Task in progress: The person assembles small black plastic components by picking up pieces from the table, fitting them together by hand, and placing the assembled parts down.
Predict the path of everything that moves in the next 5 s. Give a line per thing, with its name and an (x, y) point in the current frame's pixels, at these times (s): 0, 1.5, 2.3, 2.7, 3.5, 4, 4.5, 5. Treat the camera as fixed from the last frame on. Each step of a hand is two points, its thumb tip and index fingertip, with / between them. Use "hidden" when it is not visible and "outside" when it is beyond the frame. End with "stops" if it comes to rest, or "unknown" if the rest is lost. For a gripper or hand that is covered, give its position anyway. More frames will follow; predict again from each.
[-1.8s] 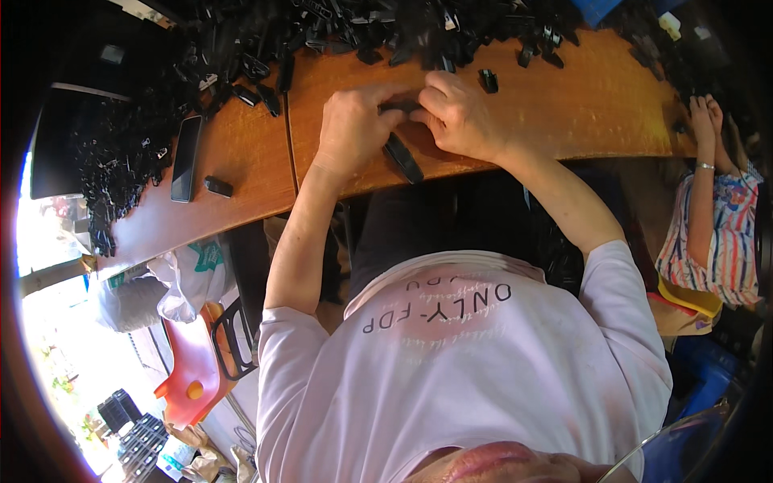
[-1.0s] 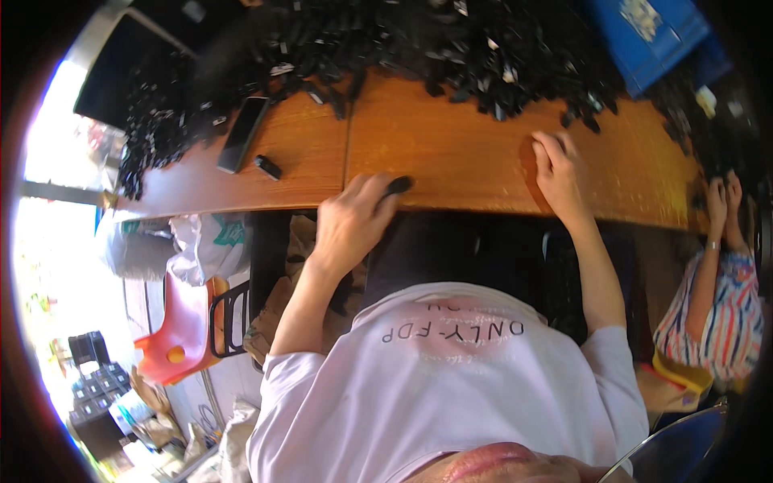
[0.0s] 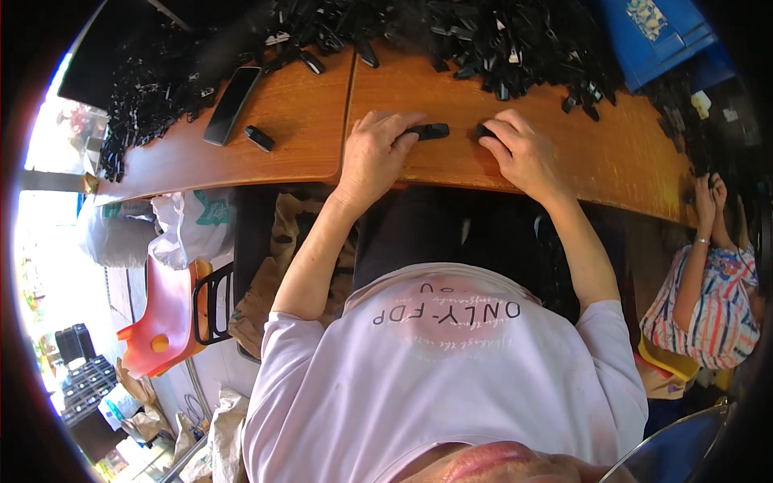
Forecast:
black plastic clip body: (425, 130) (280, 89) (422, 140) (417, 139) (415, 145) (371, 181) hidden hidden
black plastic clip body: (312, 62) (312, 62) (428, 121) (433, 134) (440, 141) (408, 176) hidden hidden
small black plastic lever: hidden hidden hidden (493, 139) (465, 143) hidden hidden hidden
black plastic clip body: hidden hidden (482, 114) (476, 111) (476, 111) (476, 111) (487, 105) (465, 128)
small black plastic lever: hidden hidden (538, 97) (538, 97) (538, 97) (538, 97) (532, 103) (522, 131)
left hand: (408, 137)/(415, 112) (308, 89)/(302, 65) (428, 134)/(432, 110) (421, 129)/(441, 113) (429, 143)/(444, 118) (385, 180)/(391, 150) (468, 135)/(478, 111) (449, 129)/(461, 112)
right hand: (485, 137)/(488, 124) (510, 100)/(513, 77) (494, 145)/(489, 121) (505, 150)/(489, 127) (471, 154)/(473, 139) (476, 146)/(482, 134) (522, 106)/(522, 91) (516, 138)/(523, 123)

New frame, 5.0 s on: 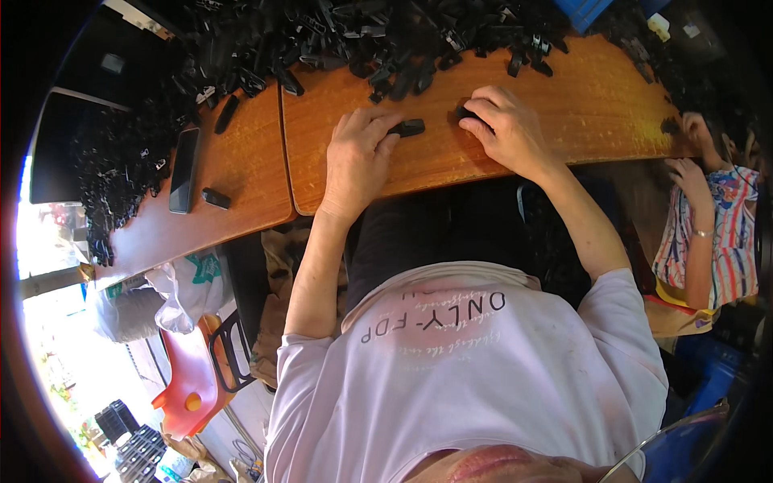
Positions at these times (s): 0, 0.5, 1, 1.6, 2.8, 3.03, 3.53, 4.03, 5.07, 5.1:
black plastic clip body: (406, 128) (401, 137) (371, 111) (400, 136) (372, 183) (344, 201) (347, 200) hidden hidden hidden
small black plastic lever: (466, 114) (425, 131) hidden hidden hidden hidden hidden hidden hidden hidden
black plastic clip body: hidden hidden hidden (466, 107) (394, 169) (377, 182) (378, 180) hidden hidden hidden
small black plastic lever: hidden hidden hidden (372, 131) (372, 131) (372, 131) (369, 131) (487, 110) (446, 116) (444, 115)
black plastic clip body: hidden hidden (436, 81) (436, 81) (436, 81) (436, 81) (436, 81) (436, 81) (420, 120) (418, 121)
left hand: (390, 134)/(397, 113) (397, 144)/(401, 116) (370, 124)/(365, 89) (388, 142)/(399, 121) (381, 182)/(375, 165) (362, 199)/(344, 182) (363, 196)/(349, 183) (318, 231)/(306, 207) (411, 127)/(420, 102) (411, 127)/(420, 102)
right hand: (464, 120)/(467, 103) (431, 143)/(434, 128) (442, 94)/(439, 78) (457, 113)/(452, 91) (406, 168)/(410, 156) (402, 141)/(396, 132) (381, 138)/(375, 124) (490, 109)/(486, 99) (450, 126)/(450, 114) (448, 127)/(448, 115)

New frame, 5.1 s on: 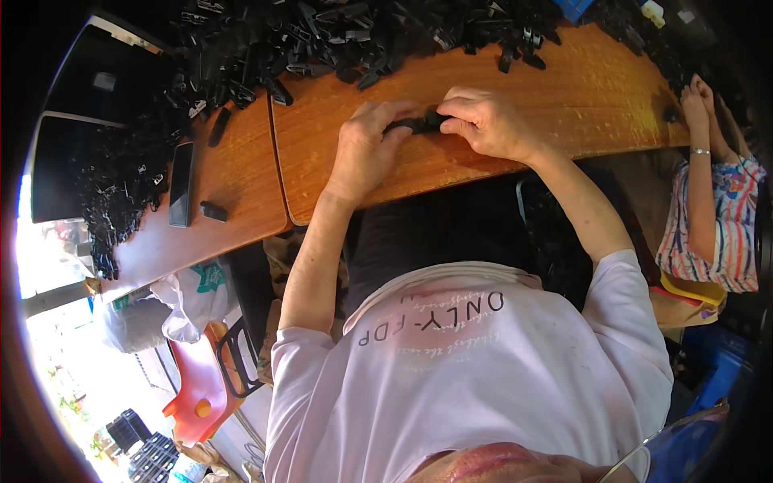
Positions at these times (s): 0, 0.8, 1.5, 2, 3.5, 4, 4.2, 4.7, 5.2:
black plastic clip body: hidden hidden (366, 131) (381, 140) hidden hidden hidden hidden hidden
small black plastic lever: hidden (487, 60) (439, 118) (404, 136) hidden hidden hidden hidden hidden
black plastic clip body: hidden hidden (391, 90) (391, 90) (399, 126) (393, 130) (407, 133) stops
left hand: (405, 130)/(412, 104) (361, 92)/(365, 68) (369, 138)/(365, 114) (382, 148)/(383, 120) (393, 135)/(403, 111) (399, 138)/(402, 105) (398, 141)/(403, 107) stops
right hand: (442, 128)/(442, 115) (499, 80)/(501, 69) (442, 128)/(443, 113) (410, 144)/(418, 137) (436, 131)/(434, 115) (418, 138)/(422, 130) (440, 141)/(443, 125) (431, 139)/(437, 125) (438, 140)/(439, 126)

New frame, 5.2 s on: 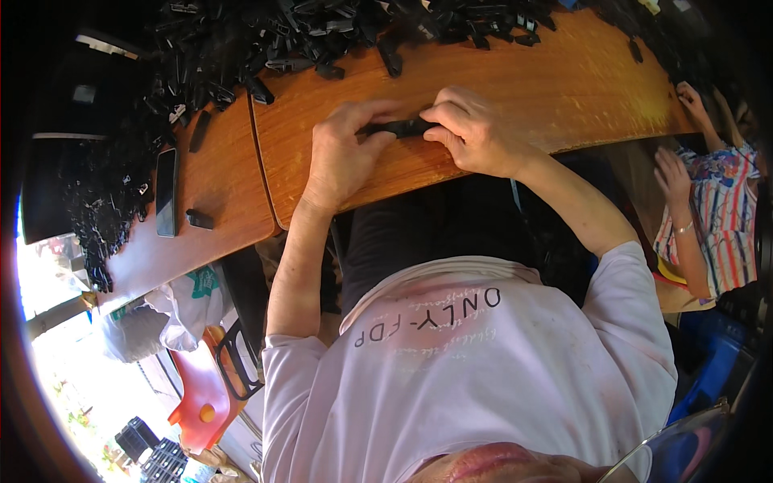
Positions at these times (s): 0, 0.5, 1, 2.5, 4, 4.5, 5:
small black plastic lever: (422, 123) (418, 122) (437, 129) hidden hidden hidden hidden
small black plastic lever: hidden hidden hidden hidden hidden (447, 73) (421, 95)
left hand: (388, 137)/(393, 104) (396, 138)/(399, 104) (395, 141)/(401, 108) (389, 121)/(390, 102) (287, 289)/(275, 254) (388, 56)/(382, 45) (373, 129)/(380, 106)
right hand: (429, 134)/(430, 120) (420, 125)/(421, 113) (442, 139)/(441, 124) (469, 78)/(484, 73) (412, 54)/(418, 40) (449, 81)/(455, 70) (428, 104)/(428, 90)

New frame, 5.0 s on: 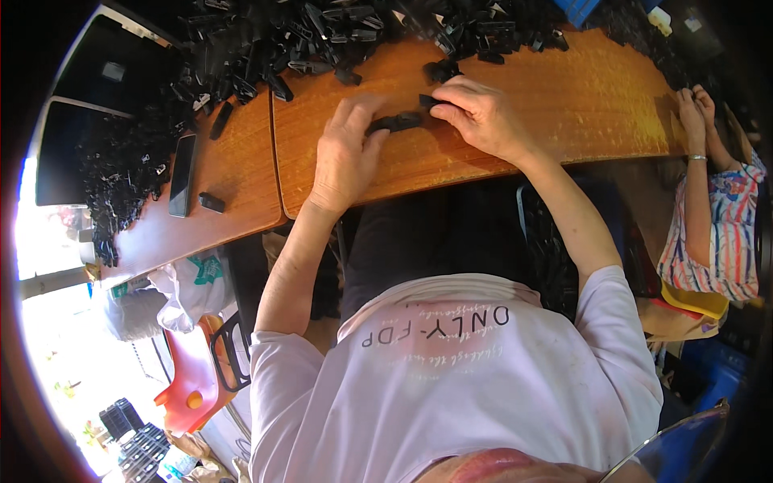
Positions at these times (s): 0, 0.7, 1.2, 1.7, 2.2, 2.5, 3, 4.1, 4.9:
black plastic clip body: (396, 122) (381, 130) (309, 97) (362, 111) (323, 110) (333, 168) (345, 171) (326, 217) hidden
black plastic clip body: hidden hidden hidden hidden (328, 89) (329, 144) (372, 159) (350, 190) hidden
small black plastic lever: hidden hidden hidden (456, 101) (452, 104) (454, 98) (406, 146) hidden hidden
small black plastic lever: hidden hidden hidden (434, 112) (434, 112) (434, 112) (434, 112) (431, 109) (411, 121)
left hand: (382, 131)/(389, 109) (381, 136)/(390, 103) (319, 101)/(315, 83) (354, 113)/(362, 77) (318, 115)/(319, 87) (334, 167)/(322, 160) (352, 172)/(357, 147) (343, 202)/(326, 177) (265, 106)/(261, 102)
right hand: (435, 111)/(436, 98) (398, 137)/(409, 130) (440, 95)/(428, 83) (467, 93)/(466, 80) (456, 112)/(443, 89) (454, 114)/(454, 93) (415, 156)/(412, 141) (448, 121)/(445, 100) (427, 113)/(428, 107)

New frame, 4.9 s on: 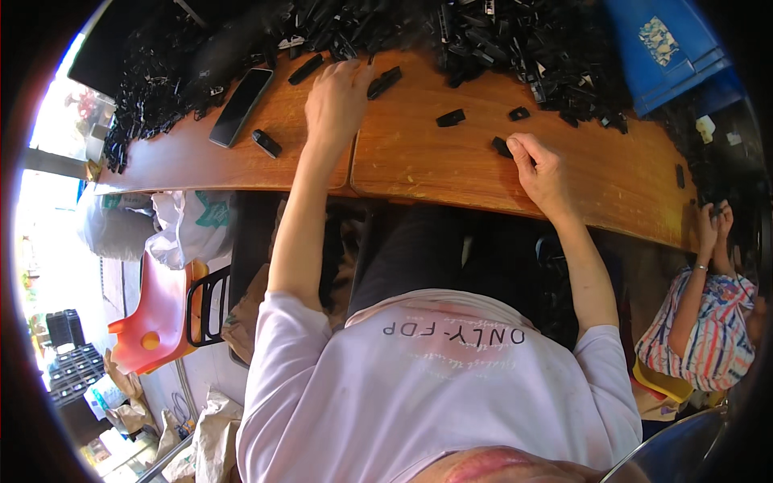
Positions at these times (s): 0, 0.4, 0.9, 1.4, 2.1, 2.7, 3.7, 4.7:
black plastic clip body: (384, 82) (432, 130) (444, 155) (404, 69) (422, 115) (464, 143) (445, 161) hidden
small black plastic lever: (451, 118) (451, 118) (451, 118) (472, 114) (510, 141) (507, 147) (486, 168) hidden
black plastic clip body: hidden hidden hidden hidden (444, 91) (477, 127) (487, 130) (487, 130)
left hand: (368, 73)/(360, 68) (415, 135)/(420, 115) (435, 164)/(450, 133) (416, 87)/(424, 62) (418, 118)/(432, 98) (463, 149)/(457, 127) (450, 169)/(465, 141) (321, 243)/(322, 213)
right hand: (507, 145)/(509, 141) (490, 162)/(493, 148) (454, 166)/(461, 156) (462, 126)/(454, 112) (505, 151)/(513, 130) (508, 153)/(513, 142) (485, 182)/(491, 170) (518, 141)/(517, 121)

